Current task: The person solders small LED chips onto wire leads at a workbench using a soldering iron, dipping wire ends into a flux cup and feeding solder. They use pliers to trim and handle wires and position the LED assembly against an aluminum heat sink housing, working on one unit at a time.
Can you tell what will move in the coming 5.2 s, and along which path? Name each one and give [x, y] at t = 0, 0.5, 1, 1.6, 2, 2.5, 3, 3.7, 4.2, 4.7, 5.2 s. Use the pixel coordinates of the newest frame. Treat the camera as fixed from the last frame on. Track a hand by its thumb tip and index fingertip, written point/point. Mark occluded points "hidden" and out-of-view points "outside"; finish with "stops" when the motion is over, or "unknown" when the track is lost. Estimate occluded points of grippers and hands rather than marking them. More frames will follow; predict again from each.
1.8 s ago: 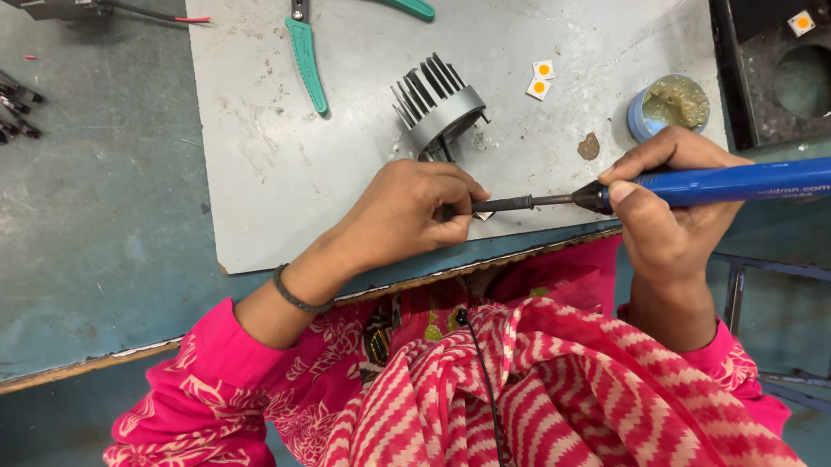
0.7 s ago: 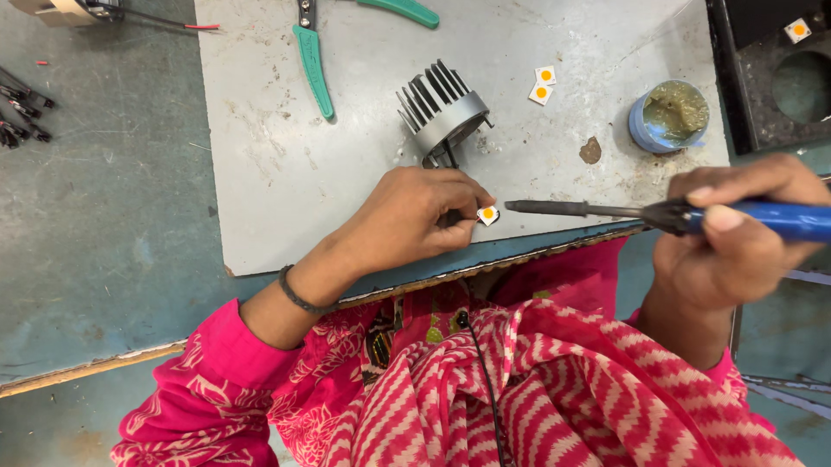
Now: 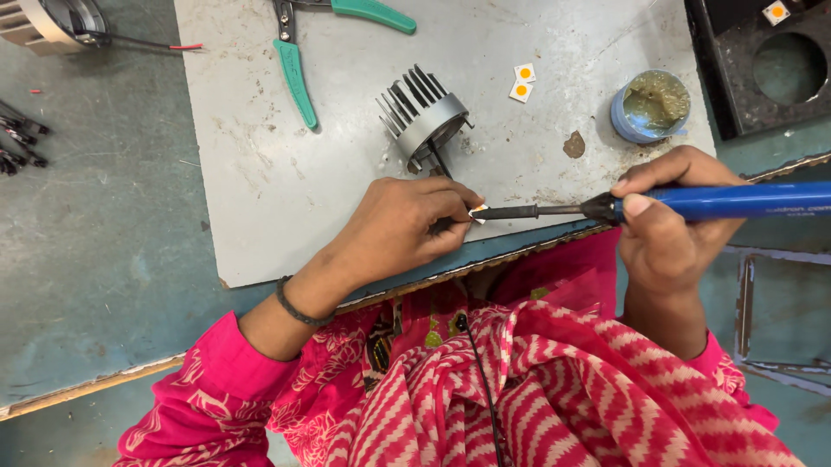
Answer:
blue soldering iron: [649, 205] [642, 202] [643, 198] [683, 207] [698, 207] [531, 177] [522, 184] [524, 186] [521, 187] [520, 187] [651, 185]
right hand: [648, 201]/[634, 198] [632, 197]/[619, 197] [629, 191]/[617, 191] [681, 186]/[683, 190] [728, 190]/[708, 185] [475, 224]/[510, 180] [479, 221]/[506, 187] [480, 219]/[508, 188] [477, 221]/[504, 189] [478, 217]/[505, 190] [641, 217]/[669, 159]

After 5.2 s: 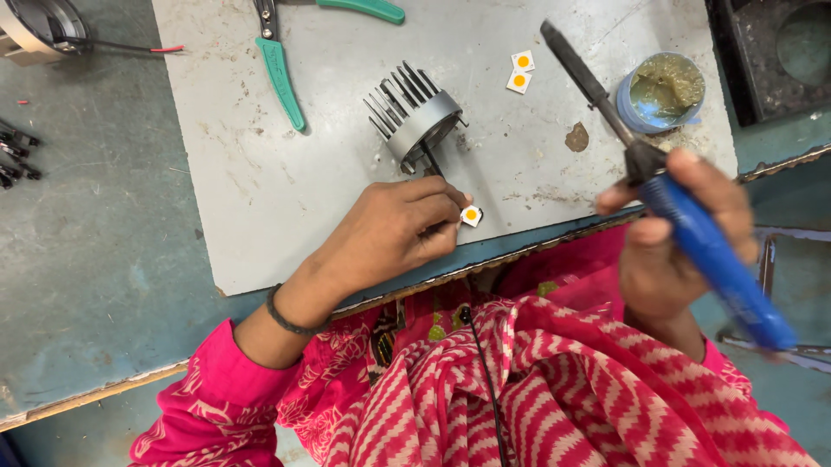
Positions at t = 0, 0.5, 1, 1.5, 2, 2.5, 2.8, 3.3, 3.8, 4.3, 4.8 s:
blue soldering iron: [662, 195] [527, 187] [515, 184] [515, 182] [536, 184] [515, 191] [514, 193] [511, 190] [630, 188] [736, 199] [649, 181]
right hand: [651, 229]/[682, 166] [479, 234]/[509, 189] [483, 224]/[498, 182] [483, 221]/[499, 177] [489, 224]/[517, 192] [481, 218]/[501, 198] [478, 218]/[501, 201] [477, 222]/[500, 197] [623, 229]/[647, 164] [765, 184]/[738, 196] [631, 158]/[625, 166]

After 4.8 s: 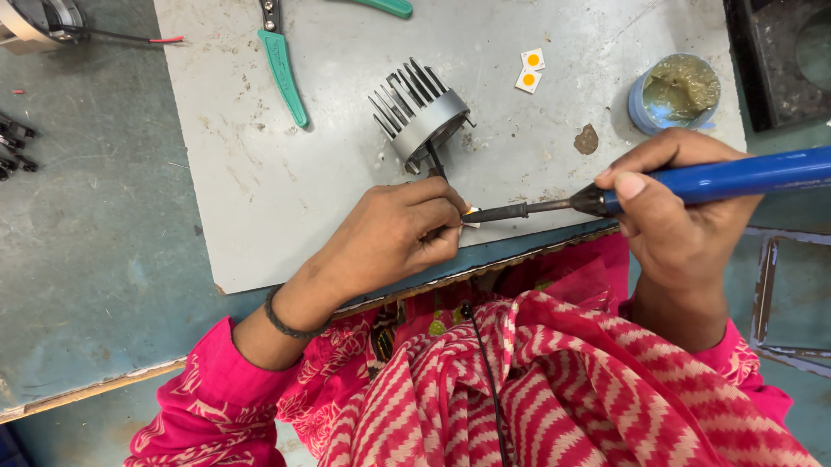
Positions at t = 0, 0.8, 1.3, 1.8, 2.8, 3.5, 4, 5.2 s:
blue soldering iron: [643, 193] [659, 200] [635, 197] [651, 207] [632, 201] [635, 194] [694, 189] [645, 202]
white and yellow LED chip on wire leads: [471, 217] [472, 216] [474, 216] [472, 216] [473, 215] [474, 214] [473, 212] [454, 216]
left hand: [452, 231]/[450, 228] [454, 228]/[453, 226] [455, 228]/[452, 226] [455, 228]/[452, 226] [454, 231]/[451, 226] [454, 227]/[451, 225] [452, 225]/[454, 220] [437, 224]/[428, 220]
right hand: [625, 170]/[619, 177] [646, 183]/[633, 185] [613, 180]/[607, 179] [628, 188]/[619, 185] [604, 184]/[600, 184] [614, 179]/[607, 176] [696, 171]/[679, 176] [647, 180]/[628, 187]

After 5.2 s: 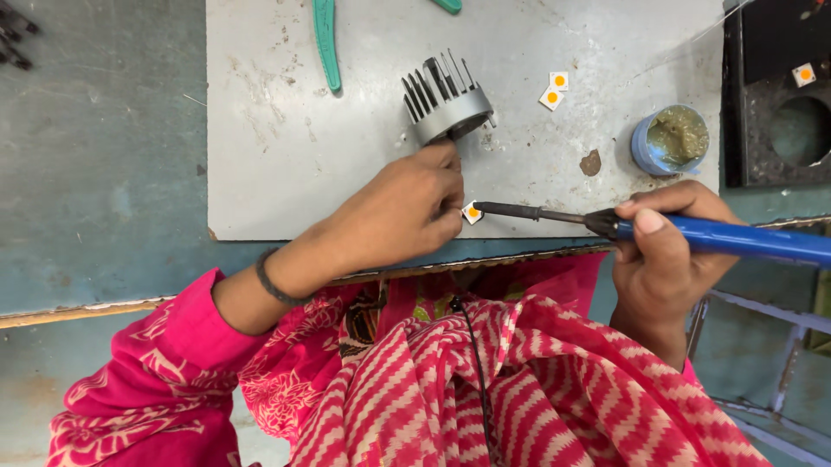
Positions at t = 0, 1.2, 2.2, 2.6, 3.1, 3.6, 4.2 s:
blue soldering iron: [649, 231] [632, 227] [596, 204] [552, 193] [636, 291] [702, 314] [645, 288]
white and yellow LED chip on wire leads: [473, 211] [474, 217] [493, 218] [499, 226] [489, 245] [484, 245] [482, 233]
finned aluminum heat sink housing: [447, 101] [447, 101] [459, 94] [481, 98] [437, 113] [468, 109] [466, 109]
left hand: [456, 215]/[447, 210] [453, 215]/[439, 210] [463, 219]/[456, 206] [463, 235]/[453, 225] [471, 234]/[458, 223] [467, 254]/[464, 239] [458, 243]/[460, 232]
right hand: [656, 211]/[636, 216] [619, 207]/[605, 212] [547, 230]/[589, 190] [491, 229]/[537, 200] [556, 263]/[624, 286] [719, 363]/[726, 288] [648, 276]/[639, 265]

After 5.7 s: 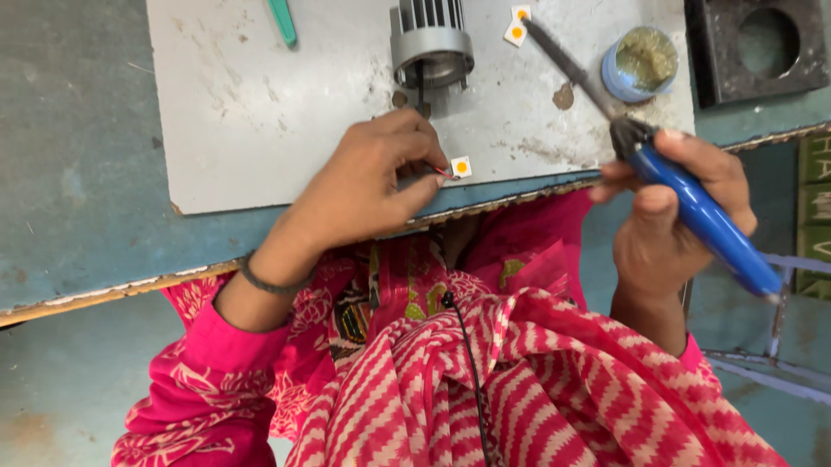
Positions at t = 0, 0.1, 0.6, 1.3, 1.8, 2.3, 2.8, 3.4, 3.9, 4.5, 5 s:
blue soldering iron: [653, 166] [638, 152] [505, 114] [495, 130] [512, 112] [523, 120] [511, 126] [528, 120] [646, 136] [584, 267] [566, 256]
left hand: [433, 179]/[436, 169] [435, 177]/[438, 169] [445, 166]/[439, 160] [436, 172]/[430, 167] [443, 172]/[434, 168] [443, 175]/[434, 171] [443, 178]/[434, 174] [439, 169]/[427, 168] [431, 153]/[419, 153] [416, 157]/[413, 159] [436, 153]/[426, 151]
right hand: [656, 195]/[664, 147] [622, 184]/[637, 142] [461, 167]/[490, 131] [462, 166]/[480, 140] [469, 165]/[497, 126] [479, 161]/[512, 129] [469, 175]/[499, 138] [469, 165]/[512, 131] [608, 172]/[638, 133] [565, 296]/[568, 248] [539, 278]/[549, 249]

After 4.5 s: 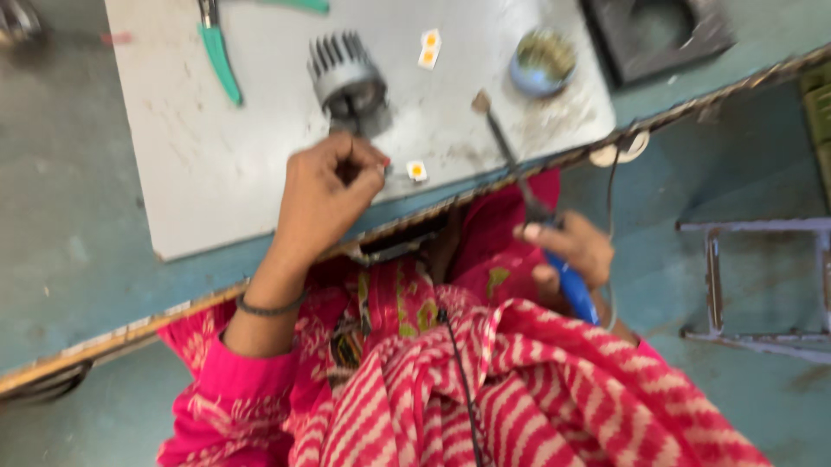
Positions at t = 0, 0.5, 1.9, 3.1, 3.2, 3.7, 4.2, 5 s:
blue soldering iron: [551, 244] [540, 240] [574, 221] [553, 148] [516, 138] [611, 60] [617, 8] [538, 85]
white and yellow LED chip on wire leads: [417, 170] [427, 160] [430, 160] [438, 158] [438, 158] [442, 155] [449, 144] hidden
blue flux cup: [543, 62] [543, 62] [543, 62] [543, 62] [543, 62] [543, 62] [533, 44] [451, 127]
left hand: [376, 170]/[375, 172] [394, 163]/[387, 164] [399, 167]/[394, 165] [406, 166]/[400, 163] [407, 167]/[401, 163] [417, 163]/[413, 159] [431, 147]/[425, 142] [422, 163]/[413, 158]
right hand: [537, 274]/[534, 229] [518, 266]/[521, 236] [594, 255]/[587, 199] [537, 196]/[546, 151] [469, 183]/[494, 149] [518, 111]/[592, 60] [519, 84]/[596, 9] [471, 186]/[517, 103]

